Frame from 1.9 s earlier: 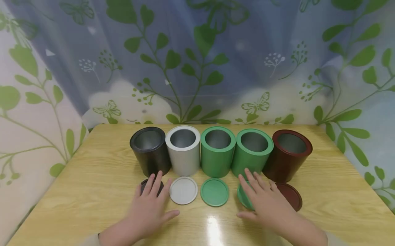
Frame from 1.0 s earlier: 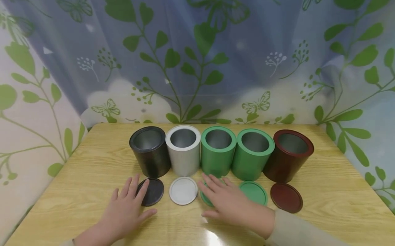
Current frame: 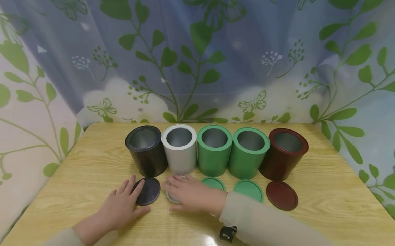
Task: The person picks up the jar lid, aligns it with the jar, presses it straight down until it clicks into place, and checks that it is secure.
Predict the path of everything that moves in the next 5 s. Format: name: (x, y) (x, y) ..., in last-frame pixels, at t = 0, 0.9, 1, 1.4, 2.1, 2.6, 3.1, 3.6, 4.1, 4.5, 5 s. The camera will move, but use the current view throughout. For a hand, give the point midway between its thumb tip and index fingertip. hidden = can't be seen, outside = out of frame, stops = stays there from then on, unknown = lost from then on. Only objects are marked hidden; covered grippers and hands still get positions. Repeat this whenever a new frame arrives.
black jar lid: (147, 191) (147, 191) (147, 191) (147, 192) (145, 189) (146, 188) (144, 185) (143, 183) (141, 180) (141, 174) (143, 166)
left hand: (150, 190) (151, 192) (151, 193) (150, 194) (151, 191) (151, 190) (149, 188) (149, 186) (149, 183) (148, 178) (148, 169)
right hand: (167, 192) (159, 190) (159, 191) (157, 191) (154, 189) unknown

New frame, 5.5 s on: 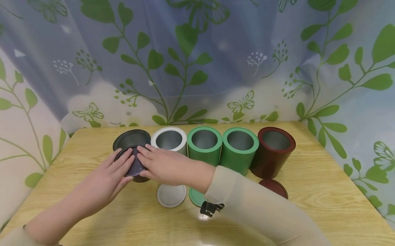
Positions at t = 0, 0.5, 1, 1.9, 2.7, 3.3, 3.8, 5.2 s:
black jar lid: (132, 162) (133, 154) (132, 149) (133, 145) (132, 142) (132, 143) hidden (133, 142)
left hand: (138, 166) (137, 158) (137, 153) (136, 149) (137, 145) unknown
right hand: (143, 163) (142, 154) unknown

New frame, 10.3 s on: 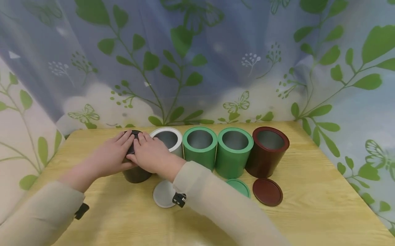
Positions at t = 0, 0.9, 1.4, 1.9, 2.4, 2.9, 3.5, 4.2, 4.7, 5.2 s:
left hand: (140, 150) (135, 150) (134, 160) (144, 178) (154, 186) (164, 192) (168, 197) (170, 197) (168, 195) (169, 192)
right hand: (136, 146) (133, 148) (140, 156) (153, 170) (172, 185) (176, 189) (175, 194) (173, 194) (173, 191) (174, 189)

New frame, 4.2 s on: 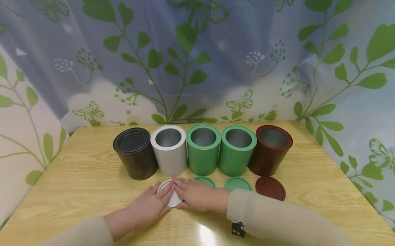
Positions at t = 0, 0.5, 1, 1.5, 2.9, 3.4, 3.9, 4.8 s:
white jar lid: (171, 193) (170, 190) (171, 188) (169, 182) (170, 173) (169, 169) (168, 165) (167, 158)
left hand: (173, 194) (172, 192) (173, 189) (171, 184) (172, 176) (170, 172) (170, 168) (170, 161)
right hand: (176, 191) (177, 188) (178, 186) (176, 181) (176, 172) (176, 169) (175, 165) (174, 158)

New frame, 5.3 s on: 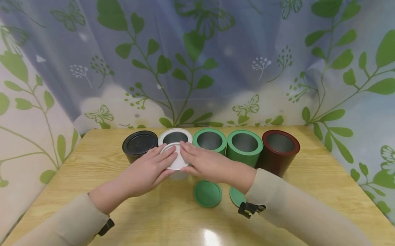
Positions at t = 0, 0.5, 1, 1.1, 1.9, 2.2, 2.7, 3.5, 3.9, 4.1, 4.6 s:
white jar lid: (176, 156) (176, 154) (176, 150) (175, 149) (175, 142) stops
left hand: (177, 160) (177, 158) (176, 154) (176, 153) (176, 147) (177, 144) (177, 142) stops

